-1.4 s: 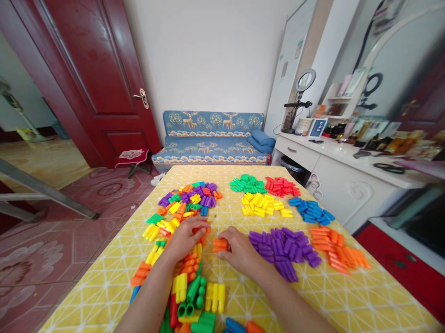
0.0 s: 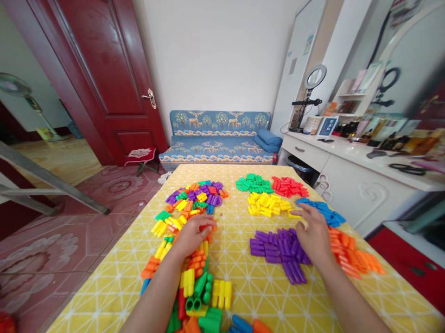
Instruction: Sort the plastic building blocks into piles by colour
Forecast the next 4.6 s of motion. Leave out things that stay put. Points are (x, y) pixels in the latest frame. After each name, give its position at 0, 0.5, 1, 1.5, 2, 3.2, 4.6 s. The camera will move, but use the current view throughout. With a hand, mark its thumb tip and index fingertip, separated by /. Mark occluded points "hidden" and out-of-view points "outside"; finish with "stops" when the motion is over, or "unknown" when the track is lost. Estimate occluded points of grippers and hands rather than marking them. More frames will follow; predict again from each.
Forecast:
yellow building block: (222, 294) (222, 280) (228, 245) (233, 205) hidden (247, 204) (247, 204)
orange building block: (261, 327) (261, 327) (261, 327) (261, 327) (261, 327) (248, 288) (346, 239)
right hand: (301, 222)/(290, 213) (224, 284)/(218, 267) (233, 252)/(223, 250) (235, 207)/(232, 210) (247, 210)/(243, 209) (256, 308)/(240, 279) (339, 234)/(344, 229)

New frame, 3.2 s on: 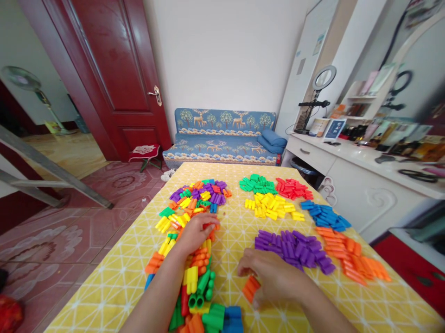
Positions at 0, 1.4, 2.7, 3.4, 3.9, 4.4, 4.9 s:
orange building block: (251, 289) (351, 244) hidden hidden hidden hidden hidden
blue building block: (233, 319) (233, 319) hidden (229, 253) (229, 249) (275, 203) (306, 208)
green building block: (213, 318) (213, 318) (223, 229) (222, 231) (225, 231) stops
orange building block: hidden hidden (217, 281) (225, 291) stops
right hand: (258, 309)/(243, 278) (344, 239)/(349, 234) (220, 254)/(216, 233) (225, 237)/(223, 227) (226, 266)/(221, 243) (275, 204)/(278, 197) (306, 208)/(301, 206)

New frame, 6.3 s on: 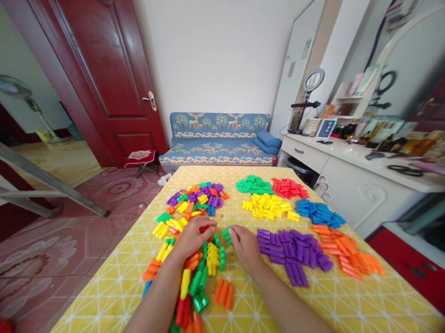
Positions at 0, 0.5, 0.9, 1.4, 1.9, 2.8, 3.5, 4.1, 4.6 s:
green building block: (227, 235) (227, 229) (233, 203) (235, 197) (236, 192) (238, 183) (240, 183) hidden hidden
yellow building block: (213, 255) (213, 255) (213, 255) (213, 255) (213, 255) (213, 255) (213, 257) (220, 260) (257, 210)
right hand: (230, 232)/(225, 234) (229, 242)/(223, 237) (233, 208)/(231, 205) (232, 209)/(231, 206) (230, 201)/(229, 200) (243, 188)/(239, 182) (208, 270)/(212, 248) (218, 255)/(218, 247) (259, 207)/(262, 203)

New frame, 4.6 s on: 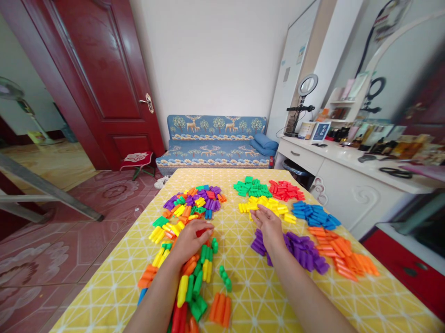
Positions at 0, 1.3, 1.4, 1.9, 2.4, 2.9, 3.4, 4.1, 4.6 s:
green building block: (215, 245) (219, 243) (223, 238) (230, 221) (235, 207) (234, 204) (234, 200) (239, 198) hidden
right hand: (257, 210)/(259, 206) (222, 250)/(214, 242) (226, 242)/(218, 233) (228, 227)/(222, 223) (228, 220)/(223, 215) (228, 218)/(226, 208) (229, 212)/(228, 208) (225, 209)/(226, 207) (233, 201)/(233, 200)

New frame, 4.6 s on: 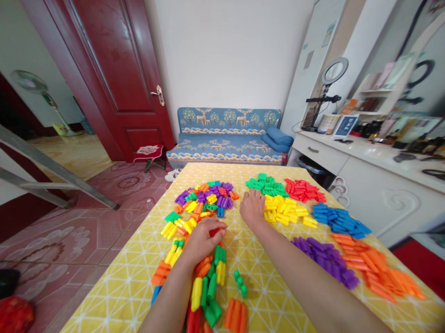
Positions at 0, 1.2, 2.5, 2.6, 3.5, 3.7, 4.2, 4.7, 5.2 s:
green building block: (241, 283) (241, 283) (240, 229) (238, 230) hidden hidden hidden hidden hidden
left hand: (224, 231)/(229, 227) (224, 230)/(229, 227) (225, 230)/(229, 226) (224, 230)/(229, 225) (224, 230)/(229, 227) (224, 230)/(229, 227) (224, 230)/(229, 227) (219, 226)/(229, 222) (200, 211)/(227, 209)
right hand: (246, 199)/(246, 198) (244, 198)/(246, 192) (236, 241)/(232, 231) (233, 249)/(230, 233) (245, 198)/(248, 199) (244, 200)/(249, 198) (249, 199)/(248, 203) (231, 250)/(229, 236) (219, 262)/(226, 228)

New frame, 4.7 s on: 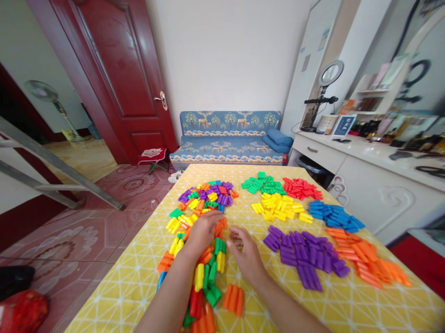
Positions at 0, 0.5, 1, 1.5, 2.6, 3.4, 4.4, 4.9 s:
green building block: (220, 246) (221, 246) (228, 247) (223, 253) (232, 227) (227, 230) hidden hidden
yellow building block: (220, 262) (225, 264) (234, 260) hidden (236, 239) hidden hidden (250, 231)
green building block: hidden hidden hidden hidden (229, 251) (232, 242) (230, 235) (233, 234)
left hand: (219, 221)/(229, 218) (200, 205)/(226, 204) (216, 199)/(217, 197) (178, 196)/(197, 188) (234, 228)/(236, 224) (222, 213)/(221, 207) (215, 212)/(212, 201) (208, 206)/(212, 204)
right hand: (230, 243)/(228, 231) (218, 253)/(225, 222) (230, 233)/(226, 232) (211, 259)/(213, 229) (234, 233)/(235, 229) (230, 247)/(229, 242) (234, 235)/(230, 223) (218, 252)/(212, 240)

